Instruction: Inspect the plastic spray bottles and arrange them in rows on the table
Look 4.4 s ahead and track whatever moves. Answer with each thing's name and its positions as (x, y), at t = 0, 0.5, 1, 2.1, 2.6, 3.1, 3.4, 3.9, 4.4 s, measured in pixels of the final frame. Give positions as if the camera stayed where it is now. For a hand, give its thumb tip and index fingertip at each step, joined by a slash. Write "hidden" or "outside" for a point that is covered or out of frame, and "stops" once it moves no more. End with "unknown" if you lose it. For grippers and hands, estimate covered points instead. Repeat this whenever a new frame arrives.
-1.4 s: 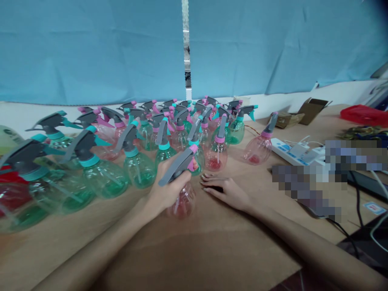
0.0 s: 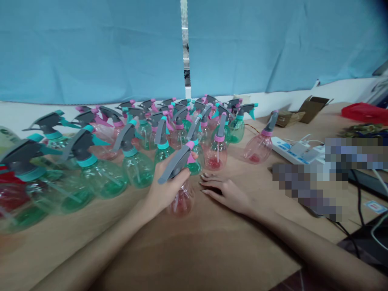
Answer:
left hand: (185, 170)/(192, 169) (185, 170)/(192, 169) (185, 170)/(192, 168) (184, 169)/(192, 158) (185, 168)/(192, 160) unknown

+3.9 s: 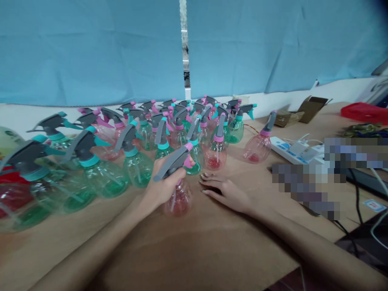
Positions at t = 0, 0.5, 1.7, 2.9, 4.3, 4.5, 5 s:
pink spray bottle: (178, 186) (179, 184) (181, 188) (182, 189) (245, 147) (240, 142) (240, 142)
left hand: (183, 170)/(192, 166) (184, 170)/(193, 159) (193, 179)/(197, 159) (196, 176)/(195, 155) (236, 204)/(235, 182) (234, 205)/(235, 184) (243, 189)/(244, 174)
right hand: (206, 193)/(199, 183) (206, 193)/(198, 184) (206, 193)/(199, 184) (206, 195)/(198, 184) (244, 162)/(248, 144) (240, 157)/(245, 139) (244, 148)/(248, 134)

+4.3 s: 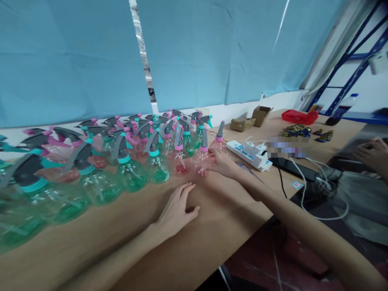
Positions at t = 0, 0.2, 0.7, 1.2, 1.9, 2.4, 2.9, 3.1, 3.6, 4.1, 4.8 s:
pink spray bottle: (219, 143) (219, 143) (219, 143) (217, 145) (208, 172) (151, 197) (127, 213) (127, 215) (126, 218) (126, 214) (128, 212)
left hand: (196, 207)/(196, 187) (196, 208)/(196, 189) (204, 192)/(205, 178) (205, 186)/(208, 179) (193, 183)/(187, 171) (156, 184)/(152, 166) (130, 197)/(139, 173) (131, 198)/(139, 175) (128, 201)/(140, 187) (129, 198)/(136, 190) (133, 196)/(139, 187)
right hand: (204, 168)/(206, 152) (202, 164)/(204, 148) (203, 156)/(206, 143) (212, 152)/(221, 140) (199, 189)/(207, 165) (132, 235)/(152, 191) (151, 212)/(150, 205) (156, 208)/(151, 204) (154, 210)/(148, 202) stops

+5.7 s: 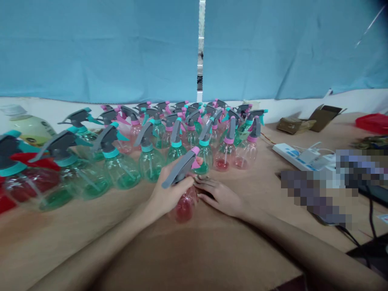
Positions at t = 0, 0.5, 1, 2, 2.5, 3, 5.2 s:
left hand: (191, 178)/(200, 161) (189, 178)/(200, 166) (188, 178)/(194, 176) (191, 174)/(193, 171) (190, 175)/(195, 171) (188, 176)/(192, 174) (188, 175)/(189, 177)

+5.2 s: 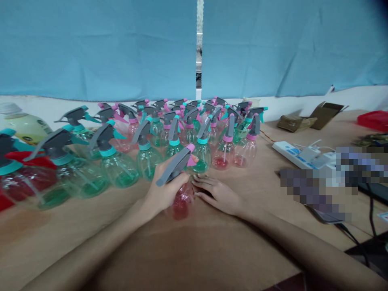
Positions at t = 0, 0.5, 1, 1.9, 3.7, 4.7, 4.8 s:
pink spray bottle: (181, 188) (179, 189) (179, 189) (181, 188) hidden (253, 185) (260, 185)
right hand: (198, 196)/(191, 184) (198, 195)/(191, 183) (198, 196)/(191, 184) (198, 195)/(190, 183) (200, 192)/(193, 182) (247, 213)/(245, 180) (256, 213)/(252, 181)

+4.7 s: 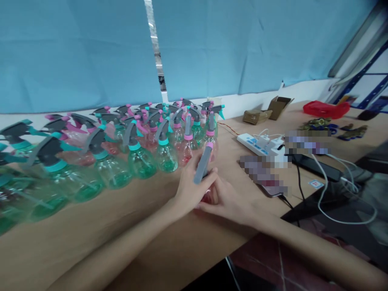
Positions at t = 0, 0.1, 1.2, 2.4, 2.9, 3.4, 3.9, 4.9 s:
pink spray bottle: (206, 179) (211, 178) (230, 140) (230, 146) stops
green spray bottle: outside outside outside outside outside outside outside (131, 205)
left hand: (214, 170)/(213, 154) (223, 172)/(215, 149) (195, 181)/(195, 175) (126, 209)/(130, 203) outside outside outside (131, 185)/(139, 170)
right hand: (197, 206)/(197, 176) (204, 204)/(203, 176) (229, 147)/(230, 136) (158, 193)/(158, 171) (1, 259)/outside outside outside (137, 237)/(138, 190)

